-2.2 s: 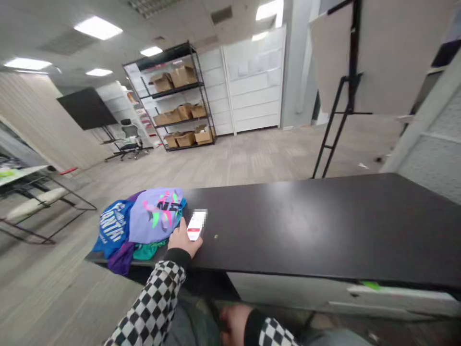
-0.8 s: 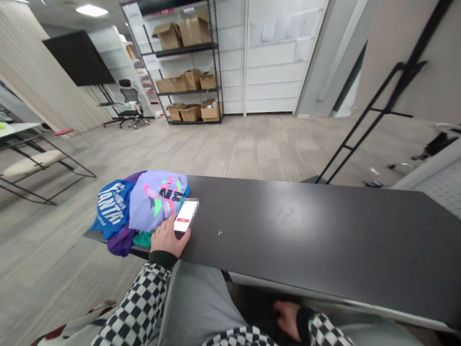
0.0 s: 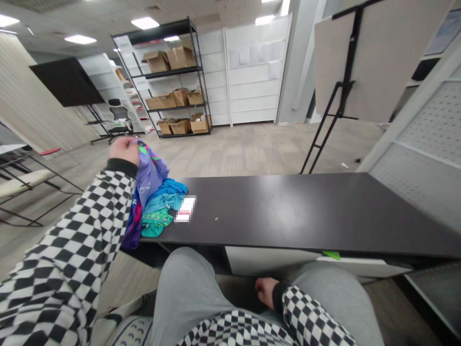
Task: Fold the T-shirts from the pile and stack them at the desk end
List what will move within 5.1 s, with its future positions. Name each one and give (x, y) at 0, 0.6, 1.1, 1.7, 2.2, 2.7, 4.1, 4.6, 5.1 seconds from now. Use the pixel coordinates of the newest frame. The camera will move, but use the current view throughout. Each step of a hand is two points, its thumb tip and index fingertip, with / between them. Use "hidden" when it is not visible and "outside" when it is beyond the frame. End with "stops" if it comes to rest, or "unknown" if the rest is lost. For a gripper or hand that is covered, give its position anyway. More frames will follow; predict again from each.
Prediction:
lavender T-shirt: (149, 174) (238, 180) (254, 217) (254, 217) (254, 217) (256, 218) (249, 217) (238, 220) (235, 217)
left hand: (138, 143)/(138, 145) (206, 75)/(177, 97) unknown

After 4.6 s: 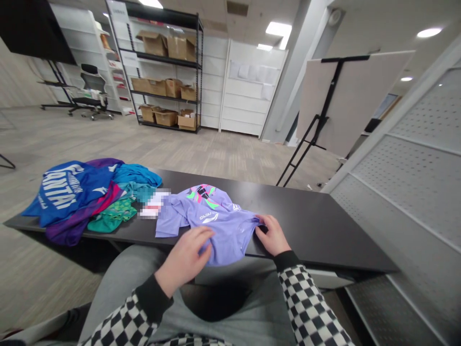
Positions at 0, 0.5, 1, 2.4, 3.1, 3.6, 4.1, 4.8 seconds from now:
lavender T-shirt: (214, 222) (211, 218) (208, 226) (242, 260) (234, 247) (232, 229) stops
left hand: (205, 243)/(213, 232) (212, 253)/(222, 249) (171, 212)/(176, 205) (160, 146)/(162, 152) (206, 195)/(201, 200) (210, 182)/(203, 185) (232, 195)/(226, 185) (231, 195)/(226, 185)
right hand: (257, 227)/(253, 218) (252, 228)/(252, 227) (262, 232)/(260, 227) (366, 157)/(362, 166) (269, 204)/(272, 207) (262, 187)/(266, 191) (242, 196)/(249, 188) (244, 196)/(249, 189)

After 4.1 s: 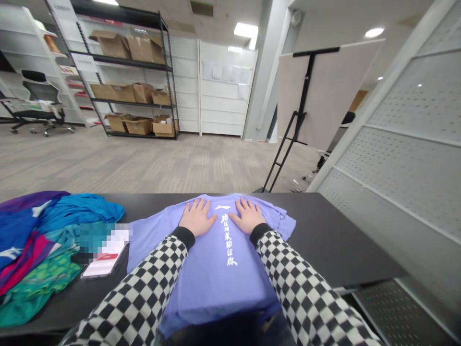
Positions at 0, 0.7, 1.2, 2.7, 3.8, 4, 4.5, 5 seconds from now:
lavender T-shirt: (222, 256) (223, 256) (223, 256) (223, 251) (231, 240) (232, 242) (233, 247) (234, 246)
left hand: (217, 214)/(210, 201) (217, 214)/(210, 201) (216, 214)/(210, 201) (264, 218)/(263, 209) (262, 220)/(262, 211) (262, 218)/(262, 212) (262, 216)/(263, 213) (255, 209)/(254, 205)
right hand: (229, 213)/(236, 201) (231, 212)/(237, 201) (296, 211)/(291, 205) (295, 227)/(289, 221) (296, 225)/(292, 222) (308, 213)/(304, 209) (291, 217)/(294, 221) (300, 212)/(299, 205)

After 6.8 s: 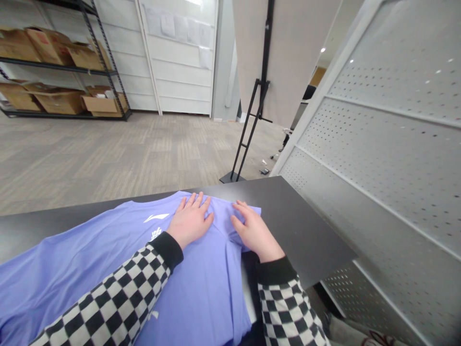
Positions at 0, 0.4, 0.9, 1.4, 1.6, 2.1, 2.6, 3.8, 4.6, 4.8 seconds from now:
lavender T-shirt: (171, 274) (171, 274) (171, 274) (171, 274) (171, 274) (171, 275) (171, 271) (178, 245) (167, 247) (175, 249)
left hand: (211, 212)/(209, 197) (209, 211)/(207, 197) (209, 212)/(210, 201) (203, 207)/(199, 197) (204, 207)/(199, 194) (214, 216)/(214, 202) (217, 224)/(220, 211) (251, 215)/(245, 217) (233, 211)/(233, 205) (230, 211)/(229, 202)
right hand: (232, 219)/(230, 207) (235, 221)/(231, 211) (233, 222)/(230, 213) (233, 221)/(230, 214) (237, 218)/(233, 211) (266, 209)/(263, 207) (255, 211)/(251, 207) (263, 220)/(263, 228) (265, 238)/(265, 235) (272, 234)/(273, 232)

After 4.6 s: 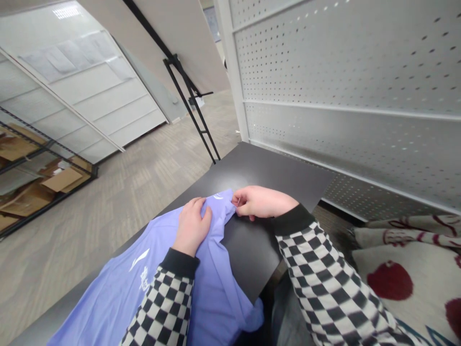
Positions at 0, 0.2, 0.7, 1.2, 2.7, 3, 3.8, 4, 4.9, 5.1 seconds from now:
lavender T-shirt: (160, 279) (158, 281) (158, 281) (158, 281) (159, 280) (154, 281) (161, 286) (161, 291) (169, 296) (171, 305)
left hand: (207, 206)/(207, 199) (207, 207)/(205, 198) (211, 208)/(209, 194) (231, 223)/(226, 200) (231, 217)/(228, 198) (200, 205)/(206, 196) (205, 207)/(193, 194) (207, 203)/(195, 192) (207, 335)/(216, 295) outside/(112, 322)
right hand: (241, 214)/(239, 212) (247, 207)/(246, 204) (245, 200)/(247, 205) (237, 192)/(235, 195) (231, 190)/(228, 195) (223, 203)/(215, 205) (224, 202)/(217, 199) (222, 202)/(216, 196) (221, 207)/(215, 201) (221, 207)/(216, 201)

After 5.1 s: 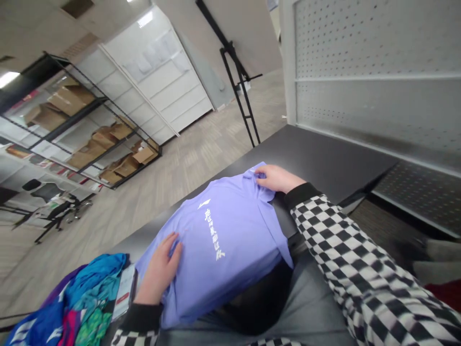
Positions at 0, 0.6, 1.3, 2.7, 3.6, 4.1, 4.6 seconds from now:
lavender T-shirt: (215, 238) (226, 236) stops
left hand: (182, 245)/(183, 234) (169, 261)/(166, 251) (169, 261)/(167, 249) (233, 186)/(234, 176) (235, 181)/(229, 170) (224, 179)/(222, 168) unknown
right hand: (259, 180)/(255, 175) (262, 184)/(266, 179) (257, 184)/(265, 167) (253, 187)/(263, 169) (246, 179)/(256, 162) (245, 178)/(255, 161) (249, 177)/(257, 160)

